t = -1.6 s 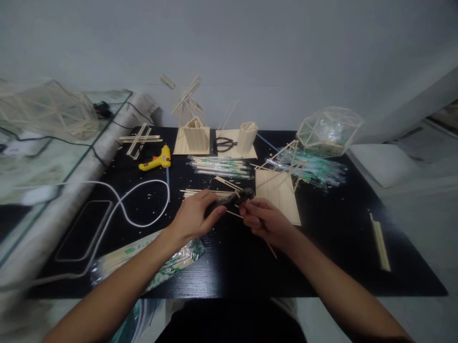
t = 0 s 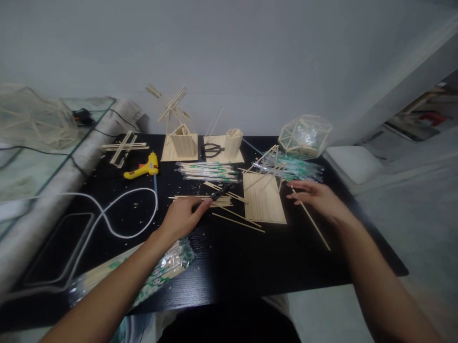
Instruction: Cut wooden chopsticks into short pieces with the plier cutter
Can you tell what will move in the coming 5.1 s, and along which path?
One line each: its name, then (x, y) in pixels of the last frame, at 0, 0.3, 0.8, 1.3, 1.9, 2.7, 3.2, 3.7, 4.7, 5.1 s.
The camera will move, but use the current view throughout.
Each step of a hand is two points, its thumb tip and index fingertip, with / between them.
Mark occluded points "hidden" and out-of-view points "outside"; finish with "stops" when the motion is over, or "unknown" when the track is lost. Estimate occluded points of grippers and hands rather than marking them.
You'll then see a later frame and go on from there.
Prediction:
black plier cutter: (217, 194) (213, 191) (208, 183) (207, 186) (209, 187) (207, 172) (237, 186) (221, 176) (189, 176) (186, 175)
wooden chopstick: (311, 218) (305, 217) hidden hidden hidden hidden hidden hidden (206, 218) (205, 217)
wooden chopstick: (242, 217) (242, 217) (231, 217) (222, 216) (218, 210) hidden hidden hidden (204, 220) (204, 219)
wooden chopstick: (238, 222) (238, 222) (238, 222) (220, 218) (218, 214) hidden hidden hidden (204, 222) (204, 222)
left hand: (210, 200)/(204, 213) (207, 198)/(200, 214) (201, 191)/(193, 212) (200, 191)/(192, 212) (202, 192)/(193, 212) (208, 192)/(203, 207) (235, 205)/(233, 202) (229, 198)/(223, 198) (192, 187)/(189, 194) (191, 186)/(185, 195)
right hand: (292, 194)/(289, 185) (288, 193)/(293, 186) (224, 206)/(225, 209) (227, 221)/(224, 214) (229, 217)/(224, 221) (215, 201)/(235, 216) (217, 203)/(223, 216) unknown

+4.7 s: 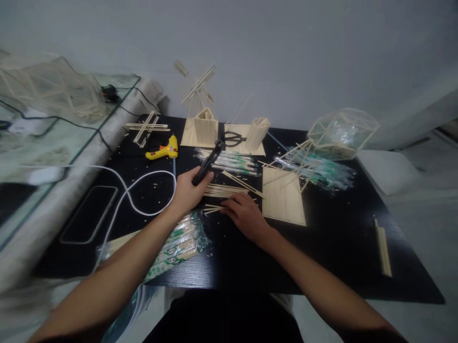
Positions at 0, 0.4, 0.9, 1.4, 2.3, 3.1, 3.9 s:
black plier cutter: (210, 162) (207, 161) (208, 162) (209, 163) (202, 161) (196, 157) (190, 155)
wooden chopstick: (218, 211) (218, 210) (229, 219) stops
wooden chopstick: hidden hidden hidden hidden (219, 185) (222, 185) (226, 177)
left hand: (212, 174)/(208, 181) (211, 173)/(204, 181) (212, 173)/(206, 181) (212, 174)/(206, 182) (205, 169)/(203, 176) (205, 168)/(202, 174) (202, 166)/(198, 170)
right hand: (221, 210)/(220, 206) (221, 211)/(221, 206) (232, 197)/(231, 199) (232, 196)/(233, 200) (237, 193)/(235, 197) (244, 192)/(241, 192) (251, 185)/(248, 186)

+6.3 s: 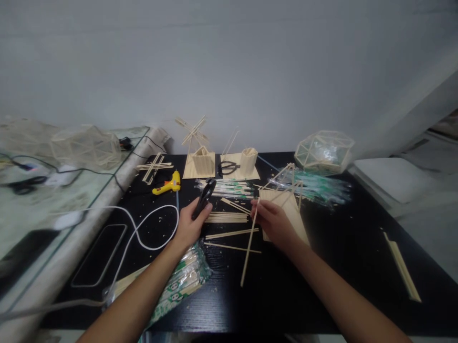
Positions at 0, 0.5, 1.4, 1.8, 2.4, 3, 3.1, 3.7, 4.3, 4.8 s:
black plier cutter: (205, 197) (232, 215) (236, 217) (236, 217) (236, 214) (236, 214) (236, 214) (236, 215) (237, 221) (237, 226)
wooden chopstick: (250, 242) (249, 218) (254, 218) (254, 217) (252, 218) (252, 219) (253, 220) (259, 230) (267, 243) (271, 252)
left hand: (211, 205)/(209, 212) (229, 223)/(227, 213) (232, 227)/(229, 218) (232, 226)/(229, 219) (230, 221)/(226, 226) (231, 220)/(225, 226) (231, 220)/(225, 226) (230, 221)/(223, 225) (229, 227)/(226, 225) (229, 232)/(229, 228)
right hand: (257, 204)/(253, 203) (246, 217)/(246, 219) (247, 218)/(248, 222) (248, 218)/(247, 222) (247, 216)/(244, 220) (245, 217)/(244, 220) (244, 219)/(243, 220) (245, 218)/(245, 225) (248, 223)/(248, 230) (252, 233)/(248, 237)

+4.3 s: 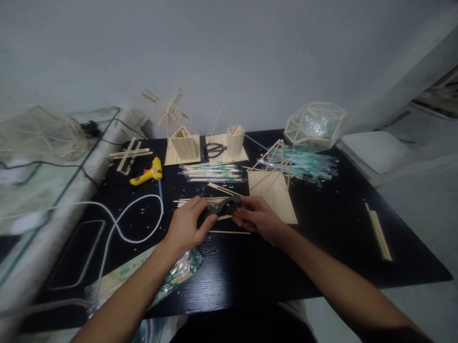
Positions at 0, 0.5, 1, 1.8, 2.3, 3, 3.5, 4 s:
black plier cutter: (223, 207) (223, 211) (223, 206) (223, 202) (223, 201) (221, 200) (215, 194) (212, 190)
wooden chopstick: (253, 227) (257, 235) (256, 237) (254, 234) (252, 233) (252, 231) (250, 230) (232, 238)
left hand: (214, 214)/(212, 211) (214, 219)/(215, 214) (216, 211)/(214, 216) (217, 206)/(214, 219) (217, 206)/(215, 218) (215, 204)/(211, 218) (209, 201)/(205, 208) (208, 199)/(203, 212)
right hand: (232, 209)/(234, 215) (236, 218)/(234, 222) (234, 207)/(232, 214) (229, 203)/(228, 210) (229, 203)/(228, 210) (230, 203)/(228, 210) (231, 200)/(224, 201) (237, 194)/(237, 192)

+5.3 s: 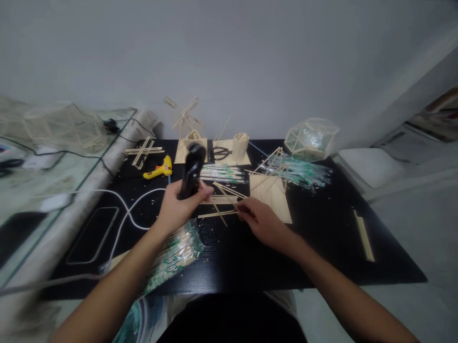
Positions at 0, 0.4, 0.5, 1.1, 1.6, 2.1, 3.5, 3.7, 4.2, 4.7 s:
black plier cutter: (192, 171) (218, 181) (219, 184) (216, 197) (218, 199) (218, 205) (215, 208) (215, 208) (216, 207) (207, 193)
wooden chopstick: (215, 207) (235, 204) (234, 207) (231, 211) (230, 212) (232, 210) (229, 210) (229, 211) (229, 210) (250, 213)
left hand: (213, 189)/(205, 197) (233, 196)/(226, 201) (235, 198)/(228, 199) (233, 208)/(227, 208) (233, 211)/(230, 207) (234, 213)/(230, 211) (196, 217)/(208, 193) (193, 218)/(203, 198) (180, 215)/(198, 202) (192, 200)/(198, 190)
right hand: (239, 212)/(235, 214) (230, 218)/(228, 212) (230, 219)/(227, 216) (226, 220)/(222, 221) (226, 220)/(223, 221) (228, 215)/(225, 222) (229, 215)/(222, 214) (228, 214)/(223, 215) (228, 214)/(226, 218) (237, 197)/(236, 201)

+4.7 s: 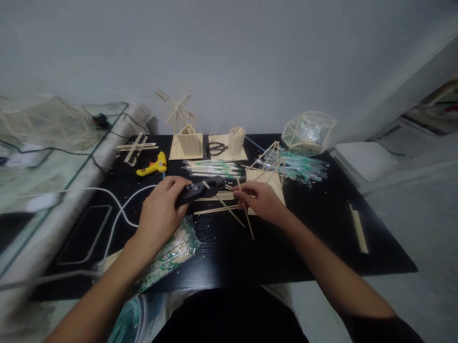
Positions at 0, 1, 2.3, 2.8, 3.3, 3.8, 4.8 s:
black plier cutter: (201, 190) (220, 200) (216, 198) (217, 199) (214, 207) (215, 210) (222, 208)
wooden chopstick: (245, 209) (233, 202) (231, 202) (231, 205) (231, 217) (240, 231) (250, 242)
left hand: (186, 197)/(192, 186) (213, 206)/(210, 205) (212, 205)/(209, 205) (212, 206)/(210, 205) (209, 214)/(213, 206) (210, 217)/(210, 217) (216, 213)/(207, 225)
right hand: (232, 193)/(231, 197) (228, 204)/(226, 207) (227, 200)/(224, 205) (225, 201)/(224, 211) (223, 209)/(224, 224) (224, 212)/(230, 227) (228, 219)/(225, 201)

